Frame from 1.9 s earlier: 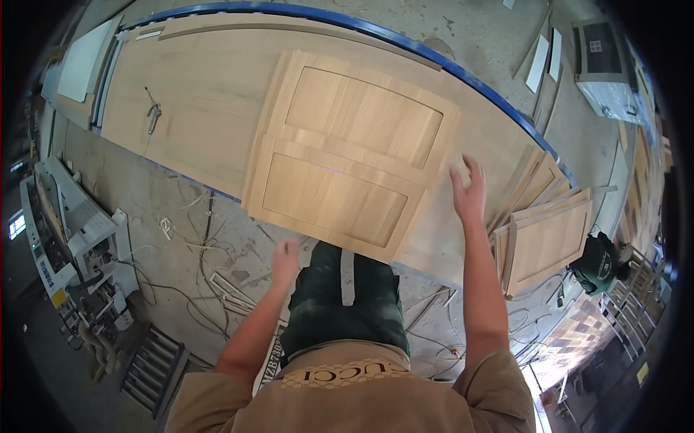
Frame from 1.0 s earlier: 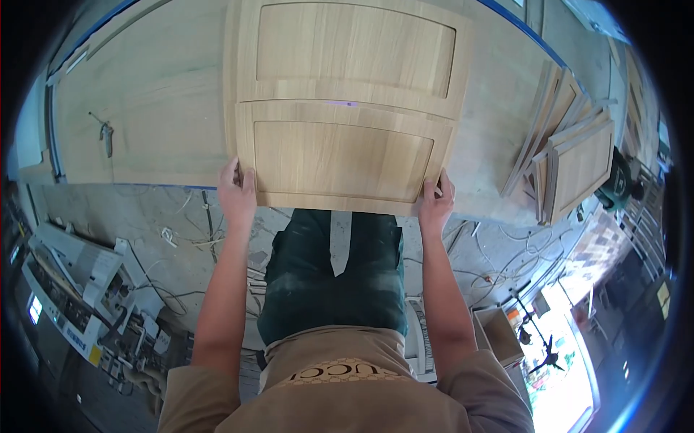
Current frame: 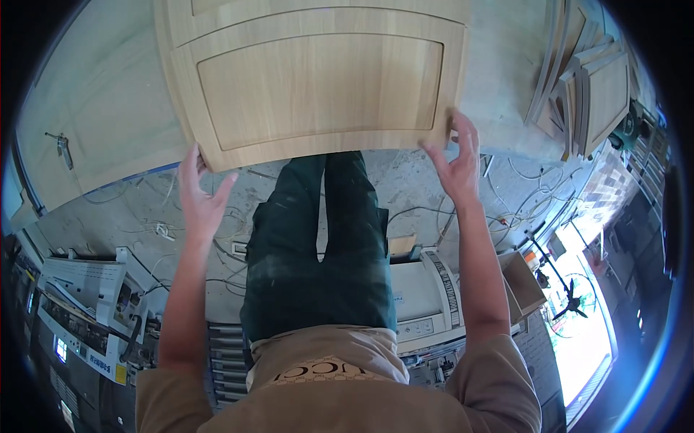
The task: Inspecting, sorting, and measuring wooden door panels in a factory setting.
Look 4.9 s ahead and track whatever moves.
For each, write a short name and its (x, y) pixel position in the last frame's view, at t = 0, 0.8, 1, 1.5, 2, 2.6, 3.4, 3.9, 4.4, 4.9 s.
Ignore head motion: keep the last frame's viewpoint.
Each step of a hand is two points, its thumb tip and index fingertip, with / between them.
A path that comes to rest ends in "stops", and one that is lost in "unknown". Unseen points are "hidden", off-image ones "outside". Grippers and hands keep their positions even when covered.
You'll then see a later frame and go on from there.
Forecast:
light wooden door panel: (323, 84) (326, 96) (327, 97) (337, 82) (335, 79) (326, 77) (323, 79) (321, 99) stops
left hand: (224, 170)/(194, 143) (209, 160)/(192, 141) (208, 161)/(191, 143) (204, 159)/(187, 143) (197, 144)/(186, 144) (202, 142)/(190, 145) (202, 145)/(191, 146) (217, 161)/(191, 140) (212, 158)/(187, 138) (211, 157)/(186, 139)
right hand: (433, 137)/(456, 109) (432, 141)/(442, 119) (430, 141)/(441, 120) (429, 148)/(442, 124) (425, 148)/(441, 124) (437, 128)/(445, 112) (440, 123)/(448, 108) stops

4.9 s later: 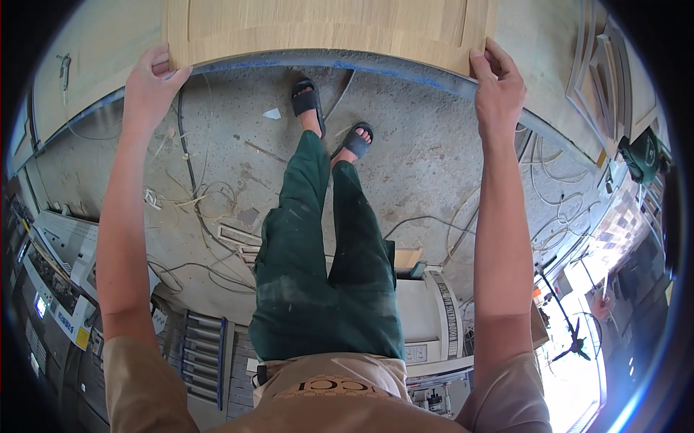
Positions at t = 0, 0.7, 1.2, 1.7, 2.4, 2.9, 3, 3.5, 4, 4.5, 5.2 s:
light wooden door panel: (327, 15) outside outside (345, 1) (335, 39) (325, 27) (321, 26) (337, 37) outside outside outside
left hand: (185, 67)/(167, 47) (192, 66)/(173, 50) (188, 41)/(181, 53) (199, 3)/(186, 1) outside outside outside outside outside unknown
right hand: (475, 51)/(484, 43) (472, 55)/(481, 45) (475, 60)/(483, 48) (478, 69)/(486, 58) (468, 87)/(479, 75) (466, 79)/(476, 66) (461, 79)/(471, 64) (470, 81)/(477, 69) (537, 22)/(537, 20) unknown

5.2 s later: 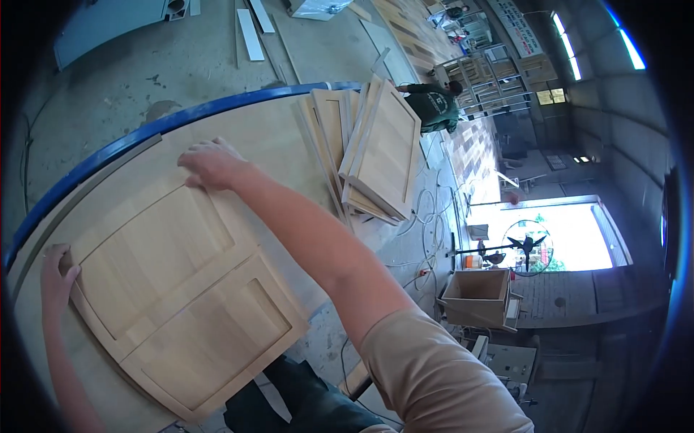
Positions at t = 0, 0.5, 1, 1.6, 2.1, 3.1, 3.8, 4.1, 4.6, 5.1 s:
light wooden door panel: (152, 254) (143, 262) (156, 243) (162, 234) (157, 245) (152, 254) (151, 252) (146, 251) (154, 250) (159, 253)
left hand: (70, 274)/(62, 250) (75, 265)/(63, 240) (96, 313)/(87, 312) (99, 311)/(89, 309) (98, 314)/(84, 314) (92, 314)/(79, 317) (90, 316)/(80, 320) (90, 318)/(80, 323) (92, 279)/(67, 262) (123, 224)/(113, 205)
right hand: (187, 184)/(181, 165) (199, 177)/(196, 154) (228, 195)/(239, 173) (232, 195)/(240, 179) (232, 199)/(242, 180) (222, 207)/(235, 188) (220, 208)/(232, 189) (218, 209)/(228, 190) (224, 208)/(235, 187) (226, 208)/(237, 189)

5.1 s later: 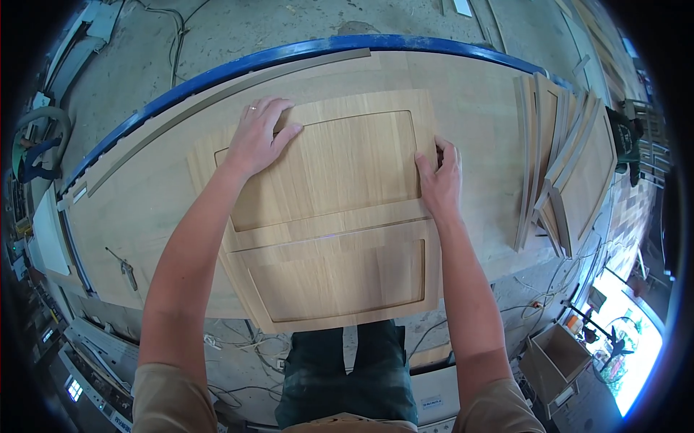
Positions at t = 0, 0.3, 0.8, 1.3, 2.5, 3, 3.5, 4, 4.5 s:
left hand: (298, 127)/(290, 105) (299, 128)/(289, 108) (299, 128)/(290, 108) (294, 129)/(286, 110) (226, 138)/(219, 133) (224, 137)/(221, 134) (219, 139)/(217, 137) (217, 139)/(216, 136) (219, 145)/(216, 141)
right hand: (422, 156)/(438, 141) (421, 158)/(438, 143) (424, 157)/(440, 141) (420, 139)/(434, 117) (416, 96)/(417, 96) (418, 94)/(419, 96) (411, 99)/(414, 95) stops

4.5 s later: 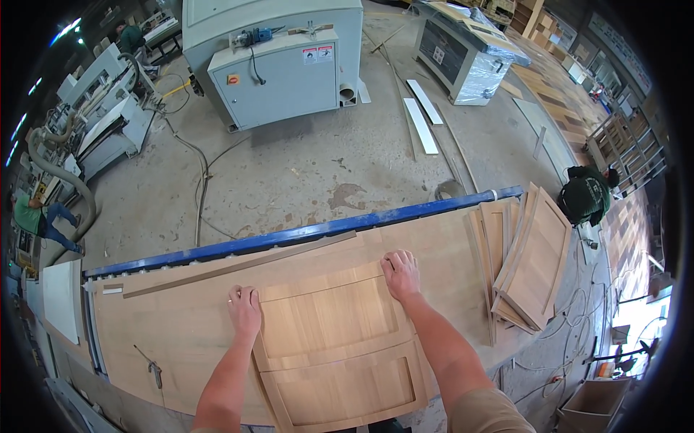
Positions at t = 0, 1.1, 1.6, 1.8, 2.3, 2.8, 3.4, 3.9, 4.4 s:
left hand: (254, 293)/(252, 290) (258, 287)/(241, 297) (254, 288)/(236, 297) (255, 288)/(238, 298) (253, 287)/(236, 295) (249, 288)/(236, 289) (250, 287)/(243, 283) (253, 289)/(243, 285) (250, 300)/(236, 290)
right hand: (384, 261)/(388, 257) (390, 254)/(393, 250) (390, 255)/(403, 250) (391, 257)/(403, 258) (392, 256)/(398, 251) (387, 257)/(390, 253) stops

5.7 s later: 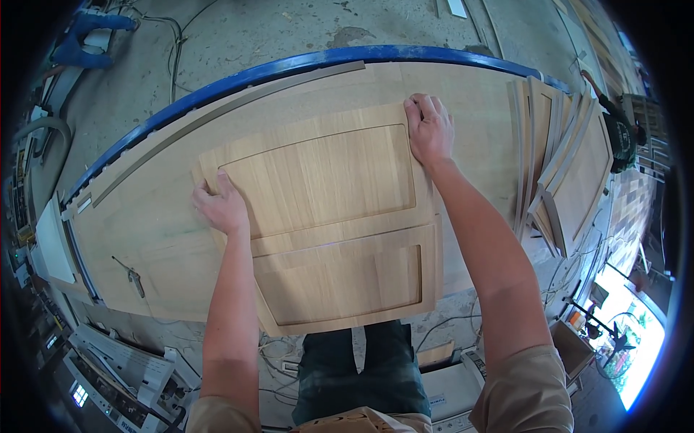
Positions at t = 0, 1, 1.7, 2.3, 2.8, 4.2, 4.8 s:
left hand: (223, 171)/(205, 183) (220, 167)/(199, 180) (219, 163)/(198, 177) (210, 163)/(190, 176) (205, 166)/(189, 179) (203, 174)/(191, 182) (221, 180)/(210, 181)
right hand: (410, 103)/(414, 102) (406, 102)/(413, 97) (411, 99)/(415, 95) (411, 97)/(415, 92) (415, 138)/(428, 123) (411, 165)/(418, 150) (426, 162)/(433, 147)

